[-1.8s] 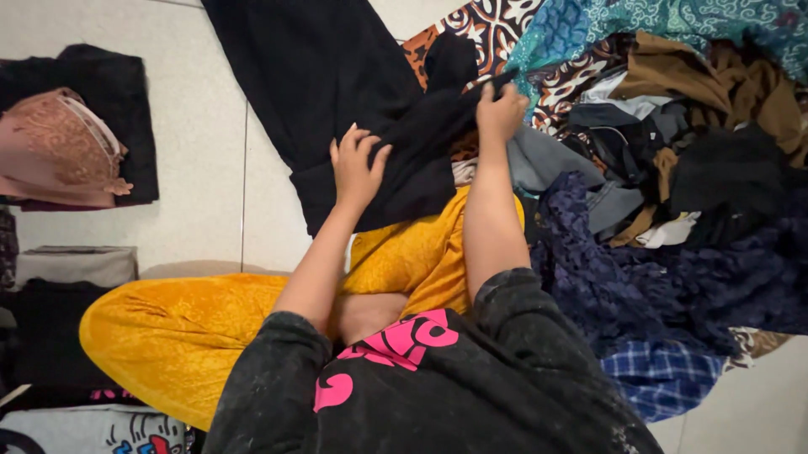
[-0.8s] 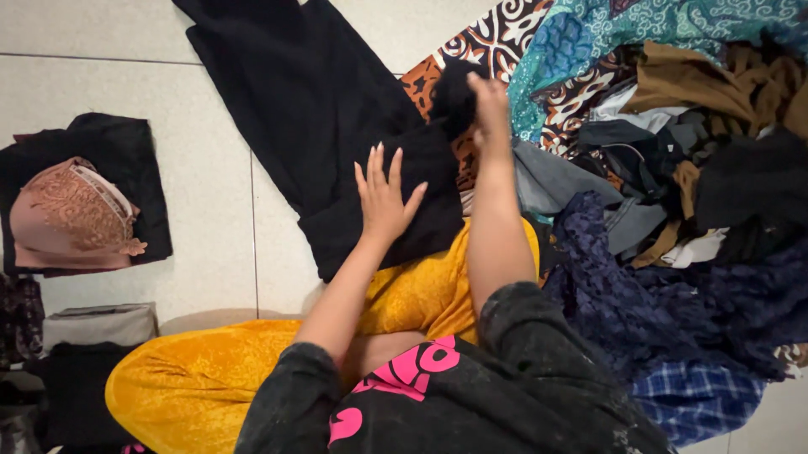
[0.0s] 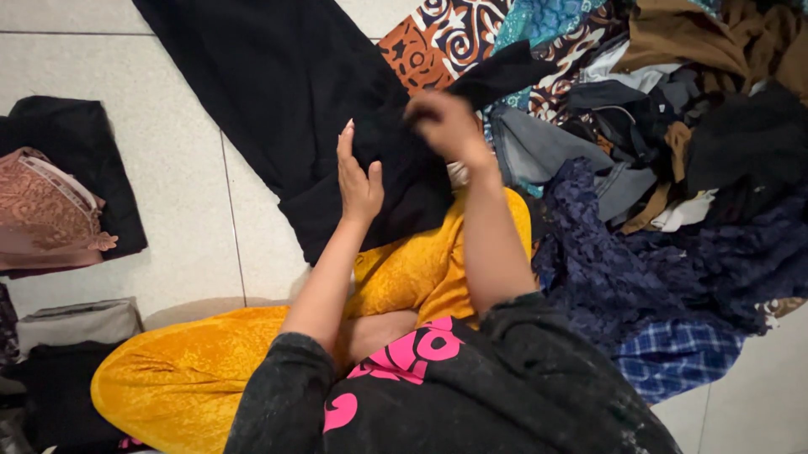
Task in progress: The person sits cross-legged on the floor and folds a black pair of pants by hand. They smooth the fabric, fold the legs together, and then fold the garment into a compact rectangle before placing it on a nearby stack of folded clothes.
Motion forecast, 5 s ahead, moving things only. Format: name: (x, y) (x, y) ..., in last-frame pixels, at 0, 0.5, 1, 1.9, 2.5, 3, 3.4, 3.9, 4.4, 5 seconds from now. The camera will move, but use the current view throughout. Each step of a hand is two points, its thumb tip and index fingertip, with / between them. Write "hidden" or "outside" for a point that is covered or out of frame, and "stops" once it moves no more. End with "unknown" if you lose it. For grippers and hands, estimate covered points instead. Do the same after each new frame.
black pants: (322, 113) (341, 121) (355, 119) (320, 132) (311, 124) (287, 167) (305, 198) (330, 204) (318, 226) (318, 206)
left hand: (378, 160)/(349, 130) (421, 158)/(414, 128) (416, 185)/(405, 152) (360, 176)/(327, 151) (334, 219)/(347, 192) (289, 289)/(306, 260) (277, 218)/(268, 201) (253, 75)/(226, 62) (267, 206)/(272, 202) (296, 164)/(289, 164)
right hand: (423, 126)/(422, 105) (491, 79)/(518, 71) (491, 76)/(526, 73) (357, 148)/(350, 107) (384, 210)/(347, 179) (362, 283)/(329, 255) (322, 112)/(323, 105) (294, 71)/(306, 45) (364, 170)/(361, 154) (333, 150)/(324, 149)

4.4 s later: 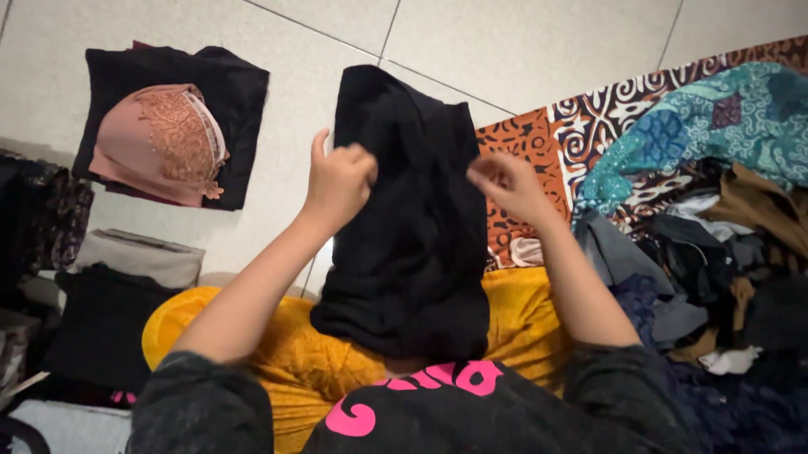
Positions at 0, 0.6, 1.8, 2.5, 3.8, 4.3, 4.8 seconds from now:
black pants: (407, 214) (406, 195) (404, 187) (405, 169) (414, 187) (404, 163) (409, 123)
left hand: (370, 178)/(376, 176) (403, 150)/(396, 146) (397, 176)/(389, 172) (410, 196)/(381, 166) (430, 206)/(426, 178) (375, 263)/(370, 250) (357, 131)/(359, 132)
right hand: (469, 180)/(472, 165) (444, 150)/(437, 146) (454, 151)/(469, 141) (463, 174)/(479, 163) (453, 213)/(454, 198) (459, 262)/(442, 240) (477, 113)/(466, 116)

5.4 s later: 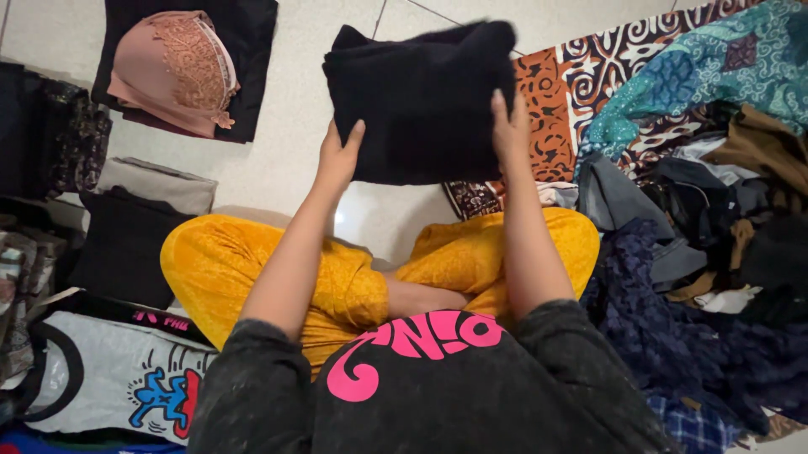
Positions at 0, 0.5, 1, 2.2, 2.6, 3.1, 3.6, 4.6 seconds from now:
black pants: (423, 107) (417, 122) (417, 122) (399, 214) (1, 263) outside outside outside
left hand: (363, 123)/(353, 111) (441, 139)/(447, 106) (423, 106)/(410, 72) (363, 219)/(365, 200) (6, 353)/outside outside outside (86, 204)/(66, 181)
right hand: (499, 97)/(504, 92) (452, 118)/(466, 88) (439, 135)/(459, 107) (443, 207)/(446, 194) (157, 245)/(149, 189) outside outside (104, 209)/(76, 161)

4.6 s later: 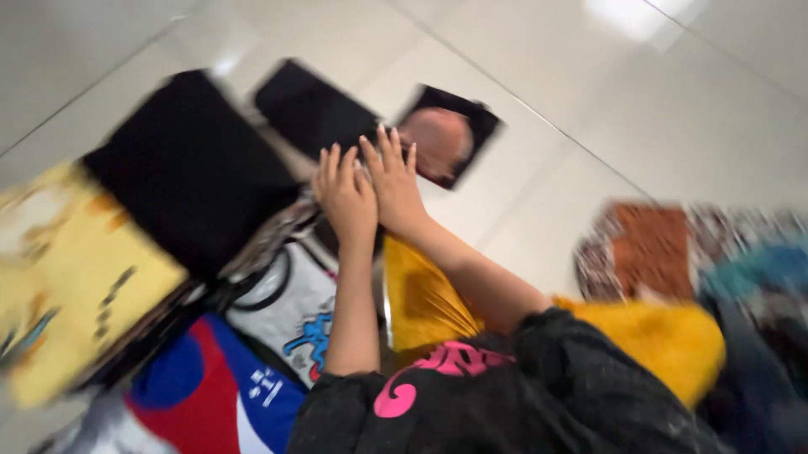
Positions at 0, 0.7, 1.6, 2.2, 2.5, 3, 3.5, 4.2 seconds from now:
black shorts: outside outside outside outside (773, 253) (654, 203) (596, 157) (513, 188)
left hand: (359, 167)/(353, 150) (711, 324)/(740, 316) (758, 307)/(761, 284) (790, 349)/(803, 333) (797, 280)/(797, 279) (662, 162)/(642, 199) (567, 126)/(578, 133) (489, 249)/(498, 227)
right hand: (362, 177)/(367, 137) (757, 351)/(790, 355) (777, 296)/(777, 306) outside (723, 240)/(750, 236) (680, 234)/(706, 212) (654, 172)/(669, 157) (550, 254)/(552, 239)

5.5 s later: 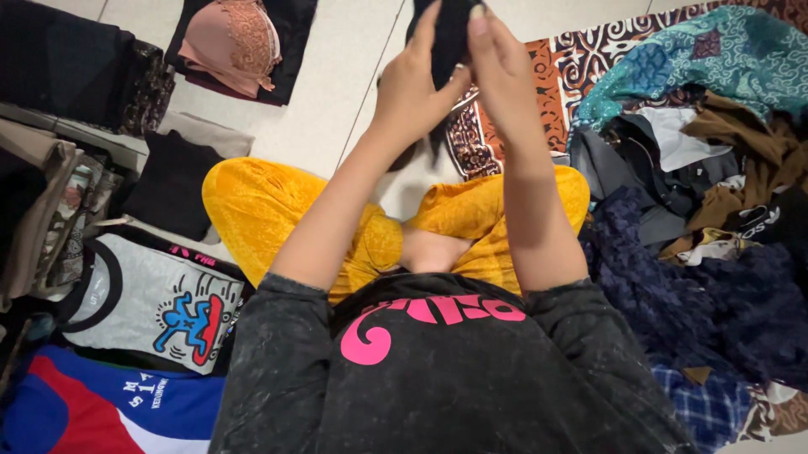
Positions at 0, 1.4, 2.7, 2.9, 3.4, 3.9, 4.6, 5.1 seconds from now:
black shorts: (444, 57) (461, 81) (409, 186) (392, 133) (383, 125) (386, 105) (384, 116) (377, 120)
left hand: (461, 69)/(434, 6) (436, 144)/(431, 99) (377, 153)/(373, 154) (353, 106)/(361, 84) (355, 196)/(370, 181) (370, 119)/(348, 105) (366, 139)/(359, 101) (366, 134)/(365, 104)
right hand: (476, 26)/(457, 18) (514, 45)/outside (435, 142)/(421, 129) (431, 87)/(424, 64) (442, 184)/(425, 171) (417, 105)/(428, 91) (406, 129)/(415, 107) (388, 122)/(398, 98)

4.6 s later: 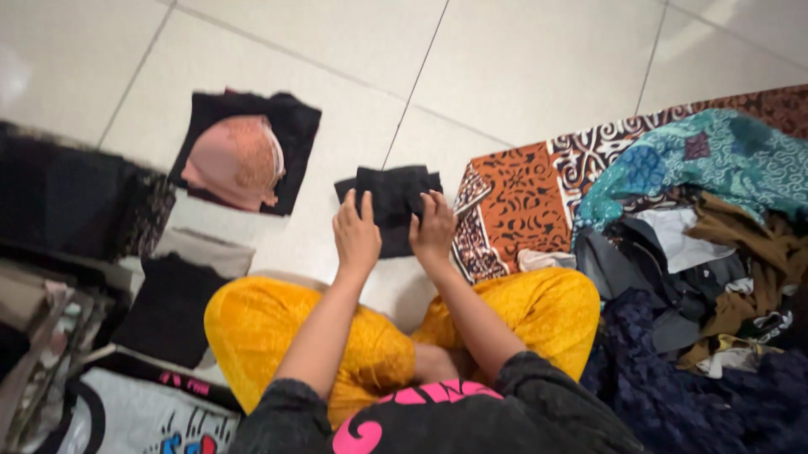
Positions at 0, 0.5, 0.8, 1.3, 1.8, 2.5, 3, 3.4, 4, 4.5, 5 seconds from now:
black shorts: (393, 208) (386, 208) (396, 218) (377, 262) (215, 398) (120, 411) (104, 417) (108, 444) hidden hidden hidden
brown garment: (755, 252) (755, 252) (755, 252) (755, 252) (755, 252) (755, 252) (755, 252) (755, 252) (755, 252) (699, 366) (643, 341)
left hand: (375, 223)/(369, 189) (375, 215)/(374, 188) (376, 223)/(349, 210) (357, 251)/(344, 237) (223, 371)/(197, 357) (134, 426)/(112, 441) (165, 389)/(135, 380) (217, 359)/(185, 344) (515, 385)/(537, 360) (557, 373)/(586, 363) (574, 315)/(582, 323)
right hand: (414, 214)/(422, 195) (395, 205)/(406, 183) (416, 227)/(439, 217) (412, 249)/(415, 228) (308, 324)/(303, 290) (188, 367)/(188, 333) (174, 392)/(150, 372) (240, 327)/(222, 300) (567, 384)/(576, 379) (634, 363)/(674, 372) (543, 356)/(559, 339)

